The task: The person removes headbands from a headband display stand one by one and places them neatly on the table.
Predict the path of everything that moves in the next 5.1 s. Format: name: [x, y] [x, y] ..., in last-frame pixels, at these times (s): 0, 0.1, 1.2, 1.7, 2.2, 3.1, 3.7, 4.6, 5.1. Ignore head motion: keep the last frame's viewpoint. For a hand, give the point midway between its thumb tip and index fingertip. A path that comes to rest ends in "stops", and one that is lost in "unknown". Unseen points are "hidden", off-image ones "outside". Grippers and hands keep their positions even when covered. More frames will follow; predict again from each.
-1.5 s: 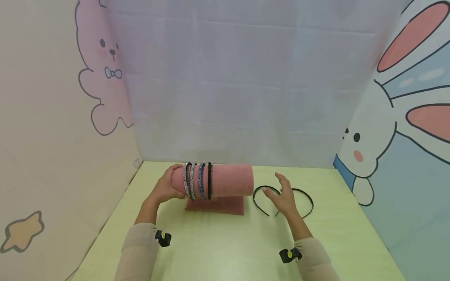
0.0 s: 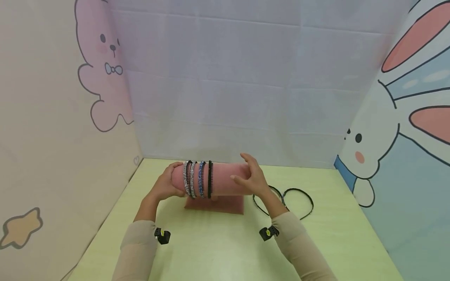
right hand: [236, 166] [232, 165] [216, 167] [208, 167] [206, 169] [206, 172] [207, 173] [212, 172] [212, 173]

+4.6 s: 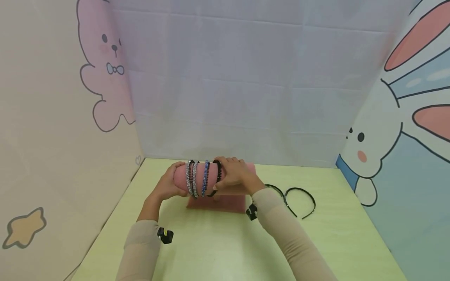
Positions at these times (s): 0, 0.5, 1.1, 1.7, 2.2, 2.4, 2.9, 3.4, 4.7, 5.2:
thick black toothed headband: [219, 176] [220, 177] [224, 177] [227, 177] [229, 176] [230, 176] [232, 176] [237, 176] [247, 177] [249, 178]
right hand: [214, 172] [214, 172] [219, 172] [222, 172] [224, 171] [225, 172] [228, 171] [232, 171] [241, 169] [243, 171]

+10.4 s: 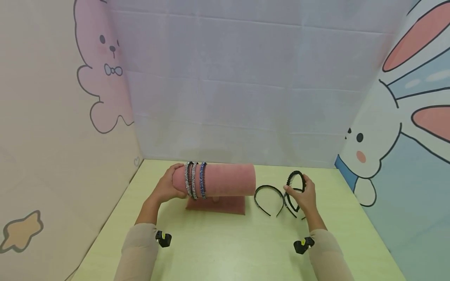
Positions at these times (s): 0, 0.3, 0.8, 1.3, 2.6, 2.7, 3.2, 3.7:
thick black toothed headband: [295, 190] [300, 193] [310, 197] [321, 203] [328, 213] [328, 213] [328, 212] [328, 210]
right hand: [295, 180] [299, 183] [309, 187] [321, 194] [324, 207] stops

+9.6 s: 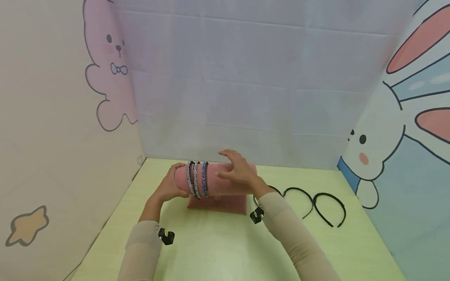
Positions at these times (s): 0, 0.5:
right hand: [217, 163] [208, 164]

